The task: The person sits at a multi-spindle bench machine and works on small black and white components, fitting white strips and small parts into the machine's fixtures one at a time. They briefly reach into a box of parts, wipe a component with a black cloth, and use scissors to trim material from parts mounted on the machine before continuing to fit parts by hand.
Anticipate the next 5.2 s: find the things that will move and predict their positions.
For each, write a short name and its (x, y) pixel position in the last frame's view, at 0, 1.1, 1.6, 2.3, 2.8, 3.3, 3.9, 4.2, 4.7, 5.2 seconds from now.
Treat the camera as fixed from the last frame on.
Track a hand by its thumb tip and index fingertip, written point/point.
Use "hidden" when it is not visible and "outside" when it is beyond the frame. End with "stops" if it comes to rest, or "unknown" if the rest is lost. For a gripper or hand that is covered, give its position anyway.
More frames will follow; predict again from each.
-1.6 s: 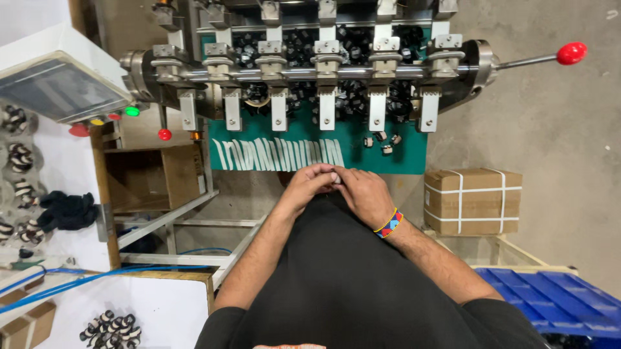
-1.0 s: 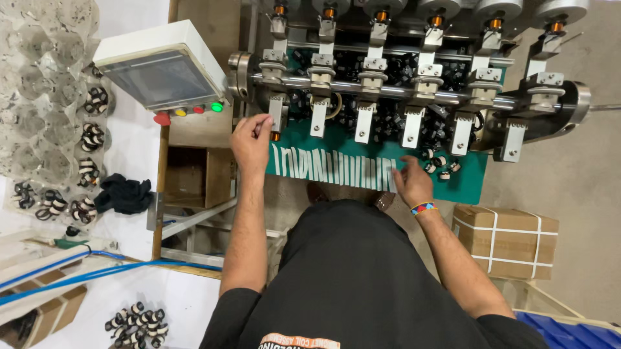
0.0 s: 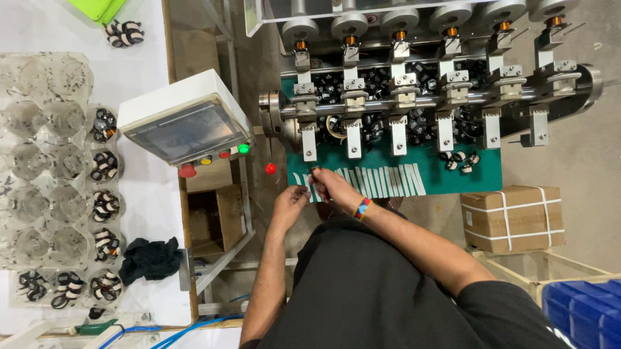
copper coil on black bobbin: (314, 172) (444, 178) (405, 184) (413, 182) (406, 187) (430, 193) (481, 193) (468, 198) (483, 168) hidden
white tape strip: (419, 179) (419, 179) (419, 179) (397, 204) (396, 200) (405, 195) hidden hidden hidden hidden
left hand: (311, 190)/(310, 185) (414, 191)/(410, 173) (385, 195)/(375, 181) (390, 198)/(394, 175) (388, 198)/(391, 183) (397, 194)/(405, 191) (443, 206)/(445, 182) (426, 201)/(425, 200) (417, 172)/(399, 142) (412, 153)/(405, 124)
right hand: (317, 170)/(314, 183) (436, 194)/(433, 196) (413, 186)/(410, 174) (401, 196)/(403, 185) (402, 214)/(402, 212) (420, 184)/(422, 178) (450, 192)/(450, 188) (451, 212)/(444, 195) (449, 184)/(456, 182) (452, 253)/(451, 257)

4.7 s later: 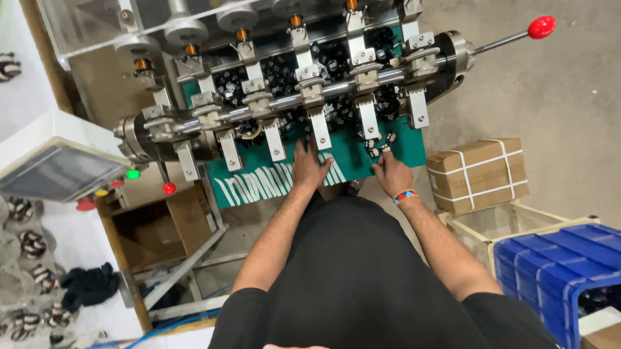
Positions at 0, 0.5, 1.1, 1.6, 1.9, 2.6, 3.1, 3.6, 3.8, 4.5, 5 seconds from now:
empty black plastic bobbin: hidden hidden hidden hidden hidden hidden (316, 167) (356, 171) (374, 166) (415, 134) (419, 131)
left hand: (334, 158)/(312, 130) (333, 137)/(318, 108) (328, 133)/(330, 113) (313, 120)/(316, 119) (285, 139)/(305, 143) (261, 163)/(282, 159) (278, 150)/(303, 149) (343, 163)/(354, 170) (355, 159)/(363, 165) (361, 168)/(358, 155) (358, 158)/(355, 153)
right hand: (372, 164)/(379, 160) (385, 232)/(387, 234) (381, 229)/(383, 229) (372, 216)/(373, 215) (343, 177)/(354, 168) (300, 140)/(304, 133) (316, 171)/(320, 159) (351, 178)/(367, 148) (367, 172)/(376, 147) (404, 139)/(401, 132) (371, 165)/(365, 153)

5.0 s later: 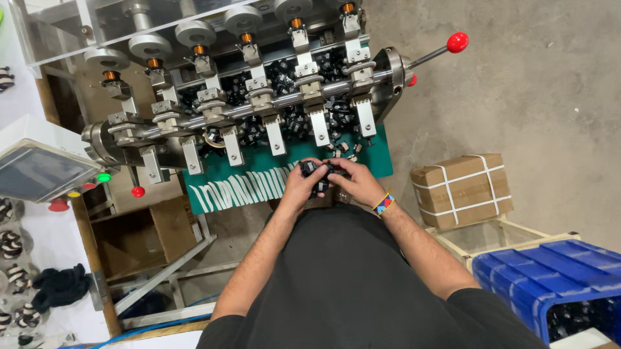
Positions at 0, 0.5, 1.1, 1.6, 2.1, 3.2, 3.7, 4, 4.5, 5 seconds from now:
empty black plastic bobbin: (332, 172) (325, 183) (322, 157) (302, 157) hidden (187, 173) stops
empty black plastic bobbin: hidden hidden hidden (295, 176) (293, 172) hidden hidden (294, 158) stops
empty black plastic bobbin: hidden hidden hidden hidden (270, 190) (247, 180) (245, 170) stops
empty black plastic bobbin: hidden hidden hidden hidden (274, 193) (238, 191) (226, 197) (218, 201) (227, 177) (225, 176)
empty black plastic bobbin: hidden hidden hidden hidden (277, 201) (253, 207) (232, 202) (226, 203) (216, 205) (211, 201)
left hand: (321, 167)/(320, 163) (328, 178)/(326, 176) (306, 174)/(310, 165) (299, 177)/(302, 169) (278, 174)/(284, 171) (255, 191)/(250, 180) (244, 201)/(242, 185) (227, 205)/(229, 187) (218, 204)/(223, 194) (218, 206)/(216, 191)
right hand: (334, 174)/(330, 163) (340, 180)/(333, 174) (333, 159)/(329, 156) (332, 151)/(321, 154) (304, 172)/(301, 168) (270, 176)/(270, 172) (262, 177)/(259, 179) (243, 200)/(242, 198) (241, 178)/(242, 176) (237, 179)/(235, 180)

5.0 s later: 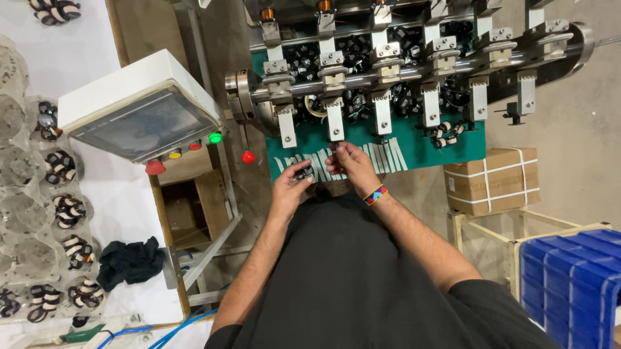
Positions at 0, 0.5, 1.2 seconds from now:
empty black plastic bobbin: (304, 173) (289, 164) (289, 153)
left hand: (311, 179)/(309, 162) (291, 175)/(277, 157) (287, 186)/(285, 179)
right hand: (337, 151)/(329, 152) (300, 162)/(299, 160) (295, 166)/(292, 161)

